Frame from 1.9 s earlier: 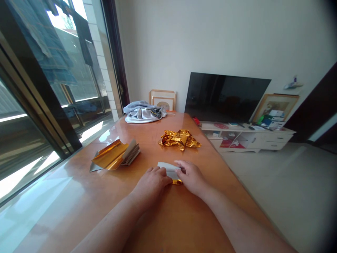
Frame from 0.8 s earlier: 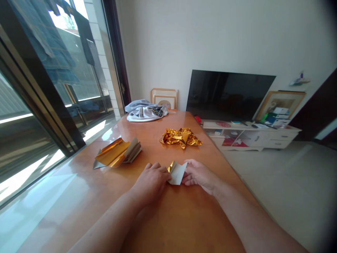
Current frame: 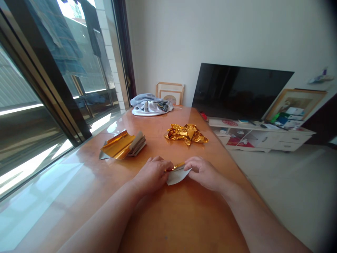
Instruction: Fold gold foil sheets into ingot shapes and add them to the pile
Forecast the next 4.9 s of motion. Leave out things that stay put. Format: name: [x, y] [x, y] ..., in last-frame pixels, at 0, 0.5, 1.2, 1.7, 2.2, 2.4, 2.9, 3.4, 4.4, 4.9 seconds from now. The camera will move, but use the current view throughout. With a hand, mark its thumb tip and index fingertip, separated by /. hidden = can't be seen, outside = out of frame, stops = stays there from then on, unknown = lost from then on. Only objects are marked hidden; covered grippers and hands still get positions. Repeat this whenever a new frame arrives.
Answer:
gold foil sheet: [177, 174] [175, 175] [173, 171] [175, 171] [174, 172] [174, 172] [170, 172] [170, 170] stops
left hand: [166, 173]/[173, 173] [164, 176]/[174, 173] [164, 173]/[164, 177] [170, 171]/[164, 176] [165, 172]/[164, 173] [163, 172]/[164, 171] [162, 171]/[166, 173] [163, 176]/[166, 174] [162, 170]/[162, 170] [167, 170]/[169, 173]
right hand: [189, 173]/[185, 173] [188, 171]/[183, 172] [185, 168]/[187, 173] [186, 165]/[189, 172] [186, 167]/[189, 170] [186, 167]/[188, 167] [179, 176]/[175, 178] [176, 174]/[176, 178] [176, 180]/[170, 177] [176, 180]/[171, 179]

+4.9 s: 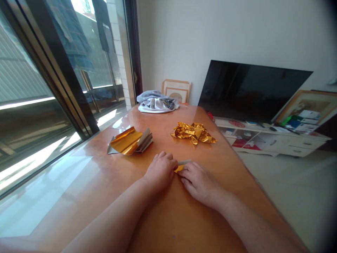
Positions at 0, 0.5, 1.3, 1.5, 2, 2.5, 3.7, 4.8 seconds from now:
gold foil sheet: [180, 167] [183, 167] [187, 168] [187, 169] [188, 168] [188, 168] [184, 168] [183, 168]
left hand: [174, 168]/[176, 171] [179, 174]/[179, 179] [181, 176]/[181, 180] [182, 176]/[183, 179] [183, 175]/[182, 177] [183, 173]/[183, 176] [180, 174]/[183, 174] [178, 166]/[181, 159]
right hand: [183, 179]/[178, 177] [187, 179]/[184, 181] [198, 171]/[196, 172] [197, 169]/[196, 171] [195, 170]/[195, 164] [195, 170]/[192, 166] [192, 172]/[185, 172] [188, 165]/[185, 163]

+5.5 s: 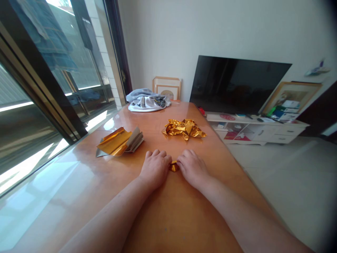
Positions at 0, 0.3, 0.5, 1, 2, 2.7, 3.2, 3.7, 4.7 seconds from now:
gold foil sheet: [174, 166] [174, 166] [173, 166] [173, 166] [174, 172] [173, 173] [177, 250] hidden hidden
left hand: [171, 163]/[169, 166] [171, 164]/[169, 168] [169, 163]/[168, 166] [168, 164]/[166, 164] [170, 169]/[174, 167] [171, 173]/[173, 174] [179, 249]/[176, 250] unknown
right hand: [178, 163]/[180, 165] [179, 162]/[180, 167] [177, 160]/[180, 164] [177, 161]/[180, 163] [179, 167]/[179, 169] [179, 170]/[177, 170] [185, 242]/[187, 243] unknown

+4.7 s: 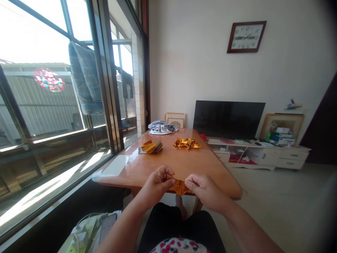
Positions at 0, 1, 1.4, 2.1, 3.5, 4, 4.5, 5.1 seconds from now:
gold foil sheet: [180, 187] [182, 190] [182, 192] [181, 183] [182, 180] stops
left hand: [177, 181]/[173, 176] [176, 178]/[178, 182] [182, 183]/[179, 188] [182, 178]/[177, 179] [179, 175]/[182, 178] [182, 178]/[178, 177] [181, 177]/[179, 174] [182, 178]/[181, 177]
right hand: [187, 183]/[189, 191] [185, 185]/[187, 191] [182, 186]/[182, 190] [184, 181]/[184, 185] [187, 183]/[184, 183] stops

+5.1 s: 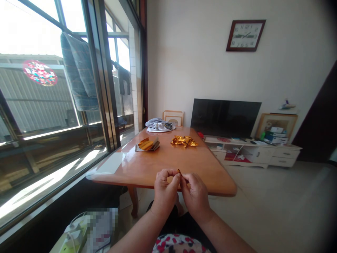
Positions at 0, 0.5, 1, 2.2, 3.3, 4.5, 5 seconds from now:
gold foil sheet: [179, 176] [178, 177] [178, 179] [183, 192] [182, 191] [179, 183] [187, 189]
left hand: [179, 175]/[177, 175] [180, 173]/[178, 176] [181, 174]/[177, 177] [180, 179]/[178, 179] [179, 176]/[178, 183] [176, 171]/[174, 181] [186, 189]/[190, 183]
right hand: [182, 179]/[181, 180] [181, 180]/[180, 181] [181, 180]/[179, 182] [183, 184]/[184, 189] [182, 184]/[183, 188] [185, 183]/[185, 187] [190, 189]/[188, 193]

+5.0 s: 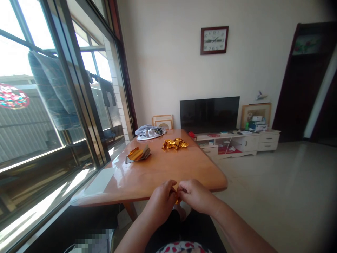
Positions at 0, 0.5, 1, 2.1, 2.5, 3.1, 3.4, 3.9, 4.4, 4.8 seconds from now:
gold foil sheet: [177, 195] [178, 192] [175, 182] [177, 177] [177, 178] [178, 177] [179, 177] [180, 180] stops
left hand: [176, 195]/[179, 188] [177, 193]/[179, 191] [176, 181]/[175, 183] [179, 178]/[180, 175] [180, 179]/[179, 175] [181, 179]/[183, 177] [181, 181]/[182, 177] [181, 181]/[182, 177] [181, 182]/[181, 180] [183, 182]/[183, 180]
right hand: [181, 193]/[179, 198] [184, 189]/[182, 191] [185, 179]/[183, 179] [181, 177]/[178, 178] [182, 178]/[180, 181] [180, 177]/[180, 178] [181, 177]/[181, 179] [182, 177]/[181, 178] [185, 175]/[185, 178] [182, 180]/[182, 179]

